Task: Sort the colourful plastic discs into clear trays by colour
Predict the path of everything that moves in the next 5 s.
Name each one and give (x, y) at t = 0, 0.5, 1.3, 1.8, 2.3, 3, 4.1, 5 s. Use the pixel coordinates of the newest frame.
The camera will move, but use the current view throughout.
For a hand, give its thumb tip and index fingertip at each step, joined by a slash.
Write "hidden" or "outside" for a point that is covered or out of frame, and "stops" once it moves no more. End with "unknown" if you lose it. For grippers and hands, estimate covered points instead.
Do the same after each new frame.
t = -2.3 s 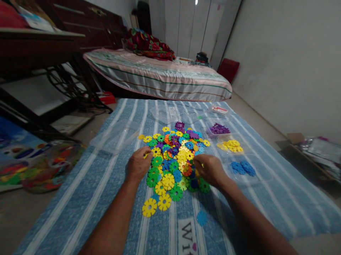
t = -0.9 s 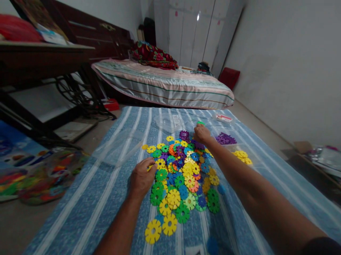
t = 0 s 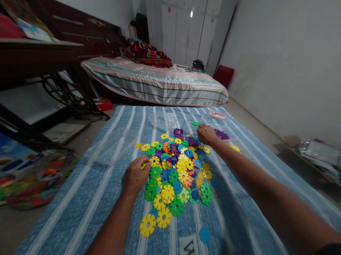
large green plastic disc: (206, 195) (206, 195) (206, 195) (206, 195) (207, 187) (203, 125) stops
right hand: (199, 134)/(199, 135) (202, 179)/(204, 178) (204, 163)/(204, 166) (208, 156)/(207, 159) (207, 192)/(207, 190) (204, 136)/(205, 138) (203, 189)/(198, 179) (207, 173)/(207, 176)

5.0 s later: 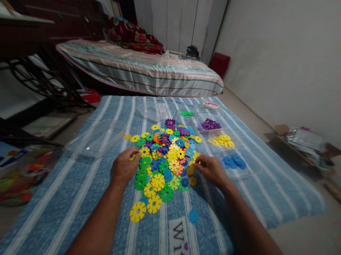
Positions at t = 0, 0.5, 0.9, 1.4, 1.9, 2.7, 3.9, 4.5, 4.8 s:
yellow plastic disc: hidden hidden hidden hidden (192, 164) (192, 164) (191, 164) (192, 161) (219, 140)
right hand: (196, 163)/(196, 166) (200, 162)/(198, 162) (192, 174)/(190, 169) (192, 174)/(192, 173) (210, 152)/(210, 151) (199, 166)/(200, 169) (193, 167)/(195, 167) (198, 163)/(197, 168) (217, 141)/(216, 141)

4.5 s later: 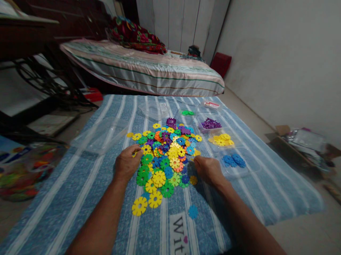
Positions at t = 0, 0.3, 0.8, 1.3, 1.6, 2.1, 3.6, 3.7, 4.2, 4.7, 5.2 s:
small yellow plastic disc: (193, 181) (193, 181) (193, 181) (194, 179) (192, 179) (228, 137) hidden hidden hidden hidden hidden
blue plastic disc: (193, 212) (193, 212) (193, 212) (193, 212) (193, 212) (193, 212) hidden (205, 167) hidden hidden hidden
yellow plastic disc: (192, 159) (219, 138) hidden hidden hidden hidden hidden hidden hidden hidden hidden
right hand: (198, 161)/(197, 166) (217, 140)/(216, 140) (197, 192)/(195, 188) (194, 183)/(193, 179) (194, 181)/(194, 180) (225, 141)/(225, 140) (202, 176)/(202, 175) (204, 169)/(203, 166) (188, 176)/(187, 176) (175, 172)/(176, 163) (177, 171)/(177, 163)

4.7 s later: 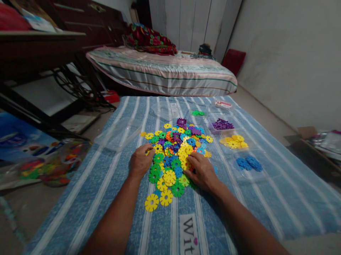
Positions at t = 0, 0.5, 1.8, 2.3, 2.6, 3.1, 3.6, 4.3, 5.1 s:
yellow plastic disc: hidden hidden (183, 157) (183, 157) (184, 155) (186, 156) (221, 143) hidden hidden
yellow plastic disc: hidden hidden hidden hidden hidden hidden hidden (168, 180) (230, 143)
right hand: (185, 171)/(186, 162) (187, 170)/(187, 163) (209, 146)/(207, 147) (203, 149)/(200, 151) (185, 159)/(182, 153) (187, 157)/(187, 161) (219, 140)/(215, 141) (168, 187)/(169, 178) (223, 139)/(222, 135)

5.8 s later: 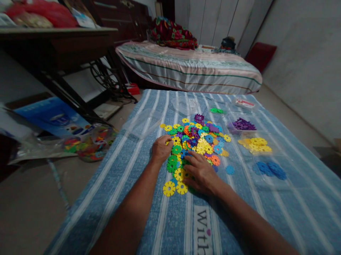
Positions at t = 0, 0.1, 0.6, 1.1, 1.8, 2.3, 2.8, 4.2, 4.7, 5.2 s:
large yellow plastic disc: (186, 175) (186, 174) (234, 136) hidden hidden hidden hidden hidden hidden hidden
large yellow plastic disc: (180, 174) (180, 174) (180, 174) (180, 174) (180, 174) (179, 171) (228, 148) hidden hidden hidden
large yellow plastic disc: (182, 187) (182, 187) (182, 187) (182, 187) (182, 187) (182, 187) (182, 187) (192, 166) (227, 145) hidden
right hand: (183, 180)/(184, 172) (184, 178)/(185, 174) (231, 139)/(229, 141) (192, 166)/(190, 163) (178, 181)/(178, 171) (180, 174)/(180, 174) (222, 142)/(220, 145) (197, 162)/(198, 168) (224, 143)/(221, 145) (163, 204)/(166, 184)

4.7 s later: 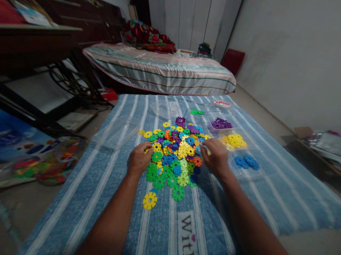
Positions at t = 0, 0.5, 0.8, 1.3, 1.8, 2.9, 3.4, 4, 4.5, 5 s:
large yellow plastic disc: (150, 200) (150, 200) (146, 204) (189, 148) hidden hidden hidden hidden hidden hidden
yellow plastic disc: hidden hidden hidden hidden (184, 151) (183, 151) (187, 151) (191, 150) (212, 142) hidden
left hand: (152, 148)/(153, 148) (152, 149)/(154, 148) (152, 149)/(154, 148) (152, 149)/(154, 148) (152, 149)/(153, 148) (169, 154)/(170, 144) (161, 151)/(161, 144) (153, 151)/(152, 147) stops
right hand: (203, 146)/(201, 148) (143, 223)/(146, 199) (146, 209)/(148, 204) (192, 149)/(191, 153) (188, 153)/(187, 154) (185, 156)/(183, 158) (192, 151)/(190, 155) (196, 148)/(193, 152) (212, 140)/(209, 141) (197, 157)/(198, 154)

